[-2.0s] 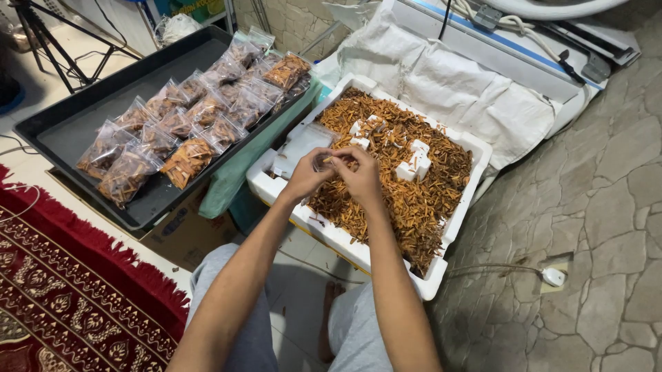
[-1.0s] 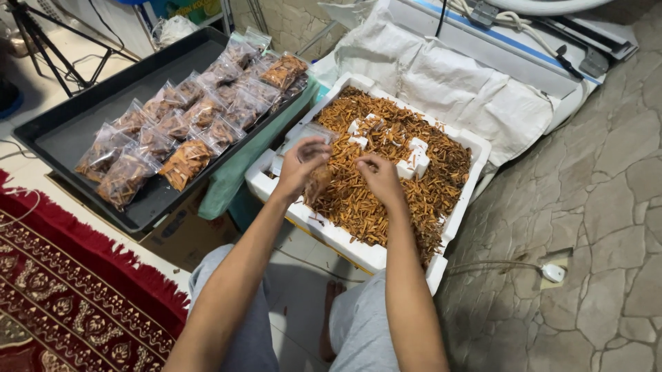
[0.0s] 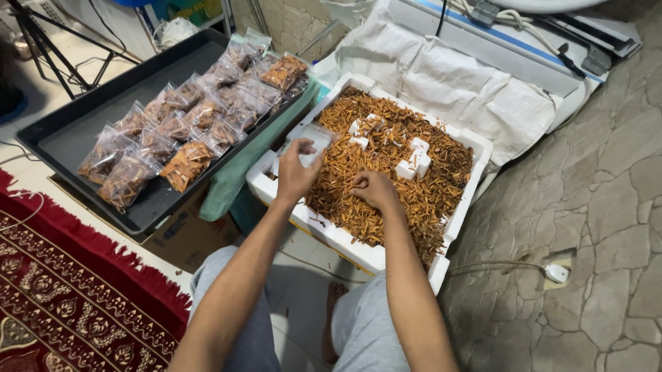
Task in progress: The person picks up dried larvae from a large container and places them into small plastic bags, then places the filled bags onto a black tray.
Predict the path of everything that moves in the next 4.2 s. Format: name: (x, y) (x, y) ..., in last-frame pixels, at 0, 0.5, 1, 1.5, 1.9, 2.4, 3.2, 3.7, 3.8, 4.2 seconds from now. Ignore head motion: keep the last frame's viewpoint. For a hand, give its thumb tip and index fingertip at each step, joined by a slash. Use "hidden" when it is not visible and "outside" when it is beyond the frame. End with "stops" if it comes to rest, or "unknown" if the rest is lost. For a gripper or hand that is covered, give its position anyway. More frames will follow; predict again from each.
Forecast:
small clear plastic bag of dried larvae: (309, 169) (316, 171) (318, 171) (320, 173) (304, 167) (302, 166) (305, 169) (312, 180) (316, 188) (320, 189)
left hand: (323, 156)/(312, 144) (328, 171)/(323, 154) (328, 173)/(325, 156) (337, 174)/(332, 158) (318, 151)/(307, 136) (315, 148)/(305, 137) (321, 155)/(310, 141) (331, 164)/(324, 148) (335, 175)/(336, 158) (337, 183)/(341, 162)
right hand: (351, 194)/(352, 186) (354, 190)/(355, 187) (349, 166)/(350, 164) (331, 167)/(330, 167) (358, 191)/(364, 196) (354, 194)/(362, 194) (357, 189)/(356, 187) (358, 171)/(357, 170) (349, 165)/(348, 164) (340, 163)/(334, 162)

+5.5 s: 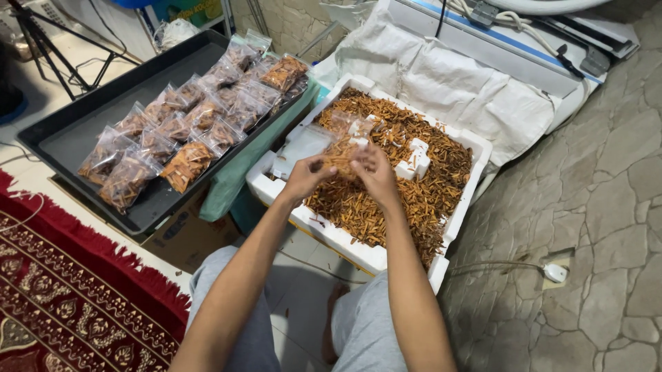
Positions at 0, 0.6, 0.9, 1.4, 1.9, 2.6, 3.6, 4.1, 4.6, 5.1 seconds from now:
small clear plastic bag of dried larvae: (342, 155) (344, 168) (345, 164) (337, 168) (335, 176) (348, 173) (337, 181) stops
left hand: (340, 170)/(335, 160) (319, 166)/(316, 166) (315, 167)/(312, 163) (309, 162)/(307, 159) (333, 155)/(337, 158) (338, 167)/(336, 171) (328, 158)/(341, 166) (333, 160)/(338, 165) (330, 157)/(343, 167) (334, 163)/(337, 164)
right hand: (352, 162)/(361, 148) (354, 162)/(355, 163) (358, 154)/(359, 155) (345, 159)/(346, 160) (347, 162)/(346, 164) (367, 154)/(365, 157) (345, 167)/(348, 166) (347, 166)/(346, 167) (346, 161)/(341, 171) (338, 176)/(352, 184)

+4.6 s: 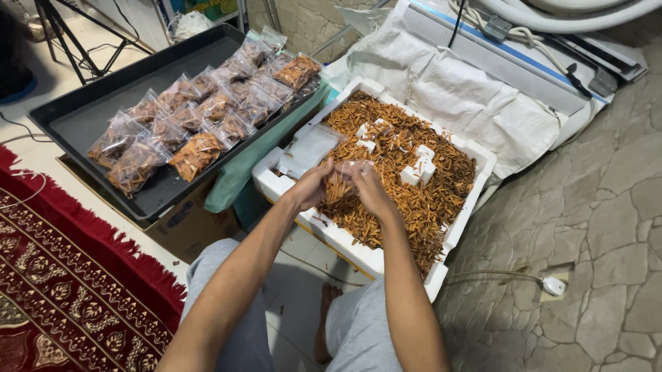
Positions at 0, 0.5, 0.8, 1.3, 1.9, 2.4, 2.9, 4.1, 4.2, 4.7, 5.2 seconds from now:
small clear plastic bag of dried larvae: (339, 183) (338, 184) (341, 182) (341, 182) (336, 198) (336, 174) (336, 170) (347, 198) (346, 195) (337, 184) (347, 185)
left hand: (336, 158)/(348, 169) (339, 164)/(342, 166) (346, 166)/(344, 163) (341, 157)/(344, 167) (347, 206)/(362, 180) (357, 169)/(351, 153) (352, 164)/(350, 151) (362, 204)/(374, 187) (366, 197)/(373, 181) (359, 180)/(358, 163) (367, 182)/(368, 166)
right hand: (352, 163)/(346, 172) (343, 178)/(356, 187) (349, 168)/(359, 187) (344, 176)/(346, 183) (342, 186)/(341, 188) (373, 191)/(374, 192) (367, 204)/(368, 200) (387, 186)/(383, 183) (388, 197)/(388, 194) (385, 222)/(388, 217) (392, 205)/(388, 202)

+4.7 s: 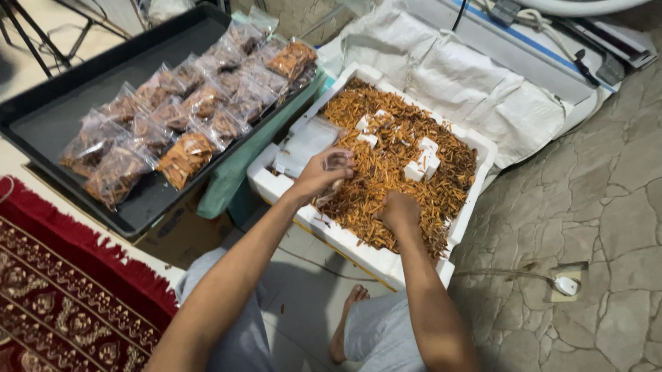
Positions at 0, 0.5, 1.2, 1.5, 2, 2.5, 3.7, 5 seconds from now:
small clear plastic bag of dried larvae: (332, 177) (342, 177) (350, 193) (349, 191) (346, 180) (348, 185) (348, 202) (383, 149)
left hand: (355, 171)/(353, 153) (363, 173)/(364, 156) (372, 199)/(376, 182) (372, 191)/(376, 174) (362, 167)/(361, 146) (352, 166)/(362, 146) (359, 205)/(370, 195) (369, 171)/(369, 159)
right hand: (381, 213)/(384, 208) (389, 195)/(386, 193) (376, 182)/(375, 178) (387, 184)/(387, 181) (368, 225)/(378, 228) (370, 202)/(367, 198) (361, 184)/(359, 181) (385, 169)/(390, 162)

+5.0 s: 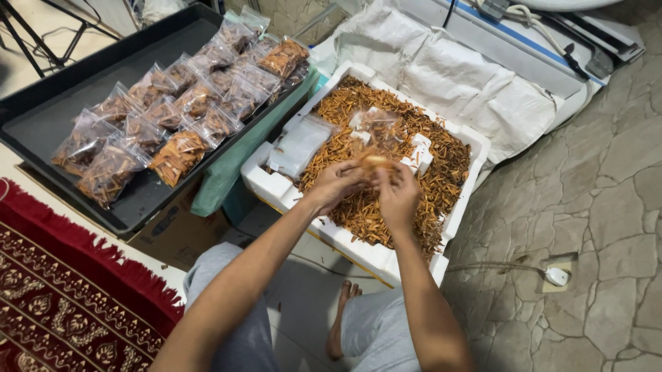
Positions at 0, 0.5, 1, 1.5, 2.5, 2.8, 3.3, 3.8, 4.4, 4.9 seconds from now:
small clear plastic bag of dried larvae: (379, 150) (362, 154) (368, 181) (358, 186) (356, 201) (351, 202) (349, 196) (343, 184) (348, 187) (355, 192)
left hand: (365, 172)/(365, 161) (367, 177)/(362, 161) (360, 208)/(358, 183) (359, 214)/(353, 166) (361, 206)/(369, 187) (364, 208)/(377, 183) (369, 196)/(375, 178) (361, 180)/(356, 157) (363, 194)/(359, 171) (364, 202)/(371, 181)
right hand: (381, 170)/(386, 163) (373, 171)/(378, 164) (384, 175)/(383, 170) (375, 180)/(375, 182) (371, 186)/(369, 191) (367, 186)/(364, 194) (388, 177)/(386, 170) (379, 229)/(395, 229) (383, 185)/(383, 183) (383, 178)/(377, 177)

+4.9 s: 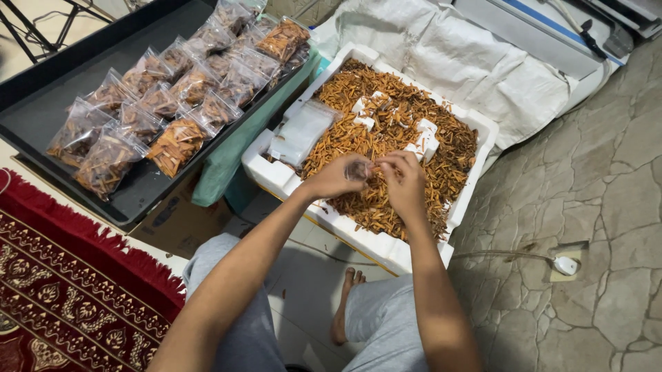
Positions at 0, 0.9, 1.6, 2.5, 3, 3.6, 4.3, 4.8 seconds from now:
small clear plastic bag of dried larvae: (356, 178) (340, 172) (369, 152) (380, 151) (386, 149) (388, 154) (379, 157) (373, 147)
left hand: (365, 187)/(373, 166) (353, 151)/(360, 131) (356, 157)/(358, 147) (362, 162)/(362, 157) (362, 159)/(357, 153) (365, 163)/(365, 156) (362, 157)/(365, 155) (352, 142)/(357, 147)
right hand: (384, 163)/(379, 162) (345, 179)/(346, 166) (373, 159)/(376, 155) (374, 161)/(378, 155) (381, 157)/(386, 154) (380, 153)/(385, 154) (375, 163)/(377, 157) (384, 153)/(378, 156)

